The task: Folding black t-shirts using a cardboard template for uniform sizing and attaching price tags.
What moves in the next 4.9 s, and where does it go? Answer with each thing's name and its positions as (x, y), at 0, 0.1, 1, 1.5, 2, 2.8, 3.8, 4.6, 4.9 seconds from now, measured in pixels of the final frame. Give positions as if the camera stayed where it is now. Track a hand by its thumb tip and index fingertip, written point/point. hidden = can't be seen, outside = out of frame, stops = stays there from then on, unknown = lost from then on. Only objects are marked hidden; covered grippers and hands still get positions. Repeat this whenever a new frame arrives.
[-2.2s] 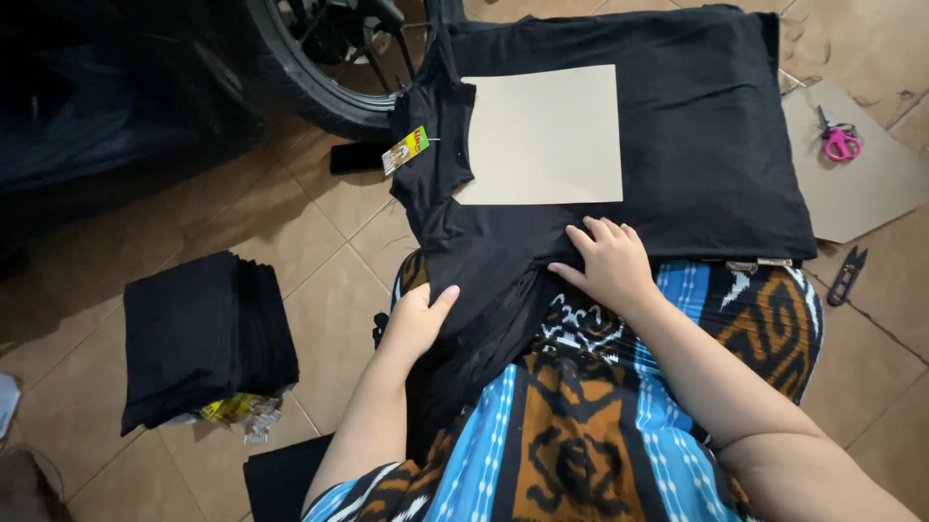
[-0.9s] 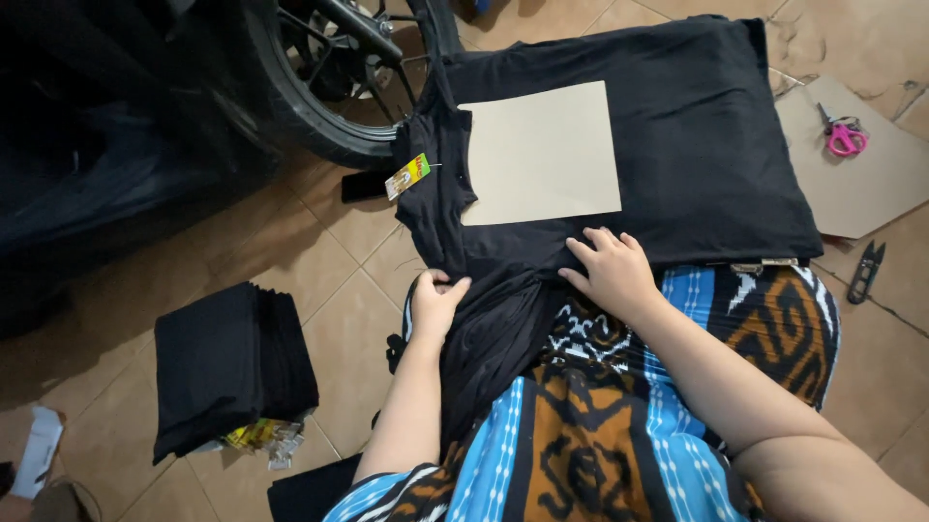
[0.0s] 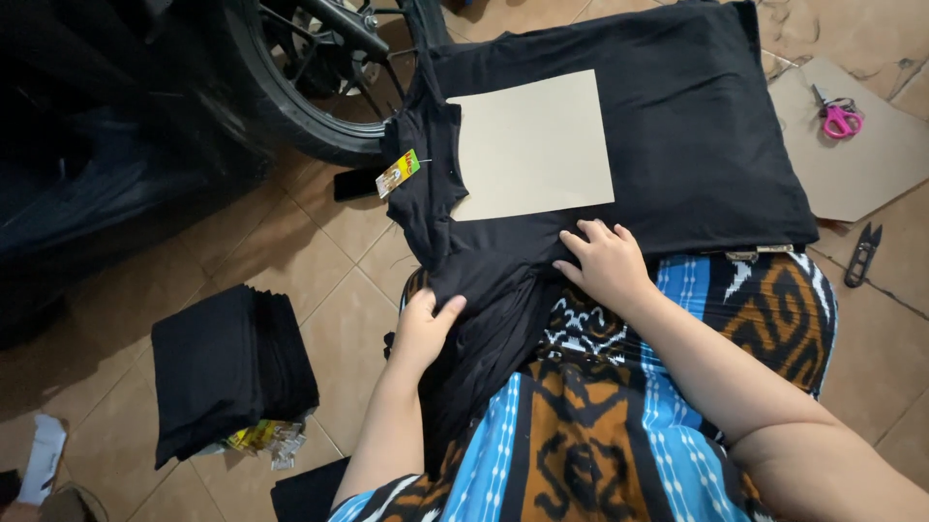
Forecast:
black long-sleeved shirt with tag: (584, 162) (583, 161) (584, 167) (592, 164) (589, 149) (576, 125) (576, 132) (573, 145) (574, 148)
left hand: (462, 298)/(455, 299) (454, 291)/(453, 292) (414, 348)/(421, 340) (412, 390)/(416, 391) (416, 378)/(405, 367) (421, 166)/(417, 157) (432, 178)/(430, 179) (409, 202)/(413, 172) (425, 206)/(417, 167)
right hand: (561, 262)/(563, 234) (562, 262)/(563, 233) (563, 266)/(564, 237) (601, 240)/(586, 229) (836, 220)/(832, 191) (800, 145)/(793, 150) (810, 149)/(801, 150) (828, 151)/(818, 166) (796, 160)/(786, 174)

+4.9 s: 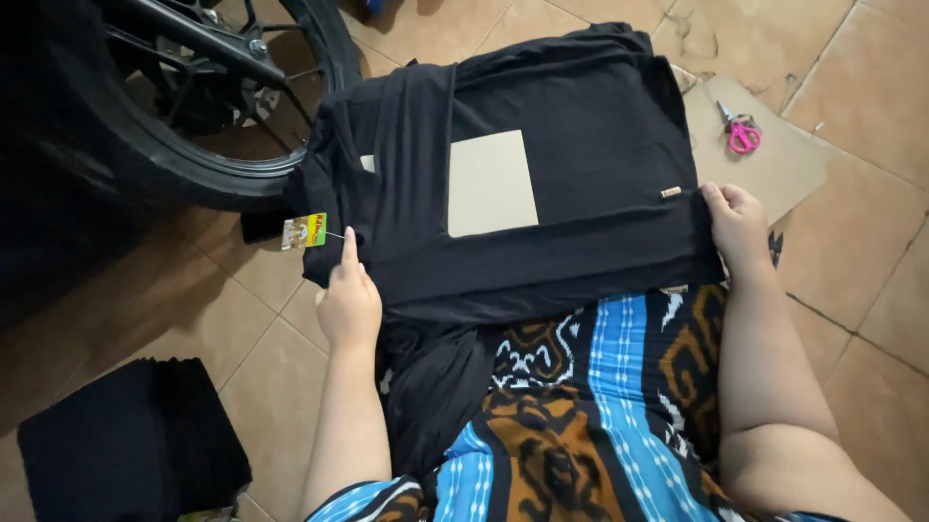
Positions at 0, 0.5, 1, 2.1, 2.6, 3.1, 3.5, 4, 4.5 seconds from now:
black long-sleeved shirt with tag: (508, 196) (503, 199) (473, 205) (478, 192) (462, 197) (480, 195) (484, 191) (488, 183) (488, 177)
left hand: (360, 271)/(346, 233) (414, 254)/(384, 218) (438, 258)/(428, 217) (409, 229)/(356, 182) (398, 233)/(354, 184) (370, 232)/(369, 211) (365, 238)/(377, 240) (364, 223)/(370, 215) (502, 203)/(499, 166)
right hand: (712, 190)/(704, 201) (720, 190)/(723, 202) (558, 173)/(551, 158) (425, 114)/(441, 112) unknown

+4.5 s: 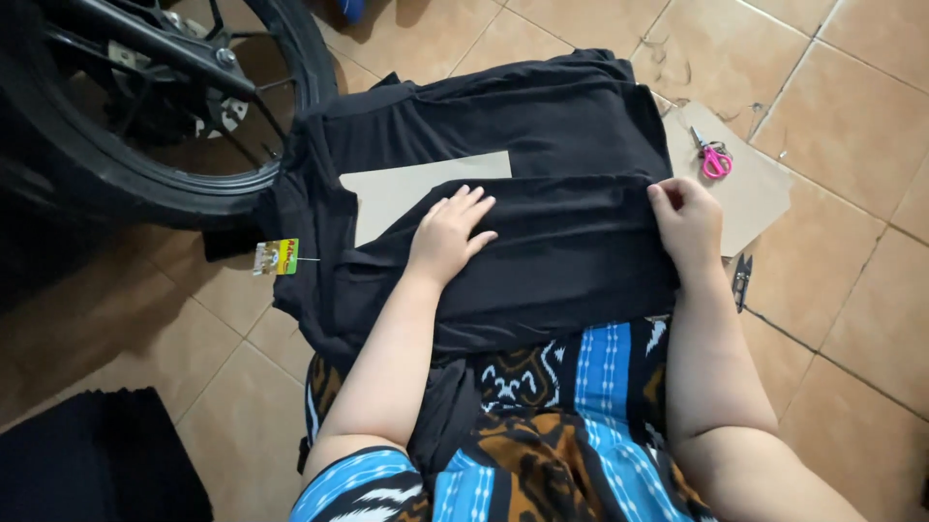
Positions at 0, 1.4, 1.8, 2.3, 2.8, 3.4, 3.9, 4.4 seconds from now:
black long-sleeved shirt with tag: (482, 206) (488, 211) (488, 213) (512, 203) stops
left hand: (496, 233)/(493, 196) (507, 253)/(484, 184) (392, 172)/(402, 149) (341, 133)/(337, 141) (338, 109)/(342, 117) (359, 124)/(351, 133) (365, 114)/(359, 114) (350, 83)/(355, 83)
right hand: (655, 189)/(657, 189) (595, 203)/(631, 169) (508, 171)/(505, 156) stops

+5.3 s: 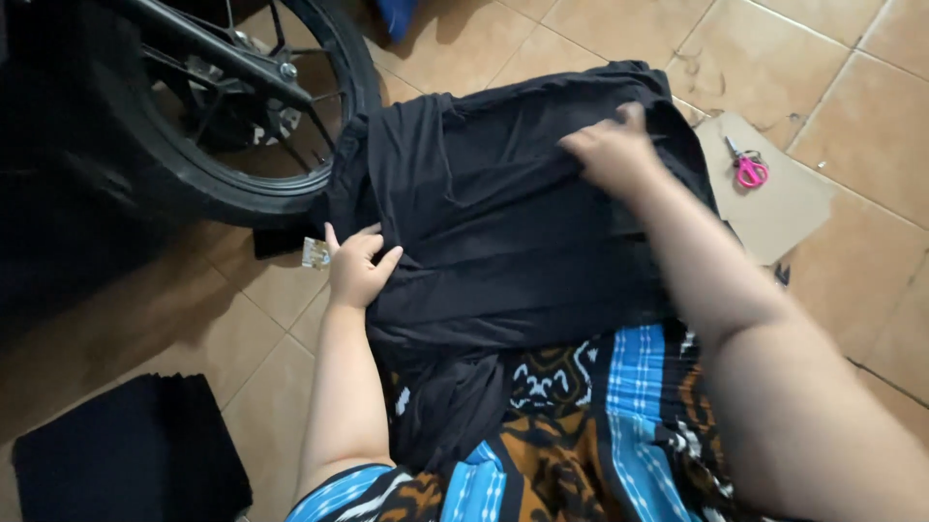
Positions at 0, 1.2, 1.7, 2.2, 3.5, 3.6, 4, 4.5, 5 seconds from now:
black long-sleeved shirt with tag: (515, 220) (515, 237) (513, 239) (513, 228) (499, 254) (490, 250) (486, 255) (515, 260) (521, 232)
right hand: (593, 172)/(573, 143) (686, 205)/(698, 204) (719, 211)/(713, 197) (640, 179)/(652, 148) (441, 96)/(435, 94) (464, 83)/(457, 69) (793, 149)/(762, 167) (737, 426)/(727, 414) (704, 196)/(712, 183)

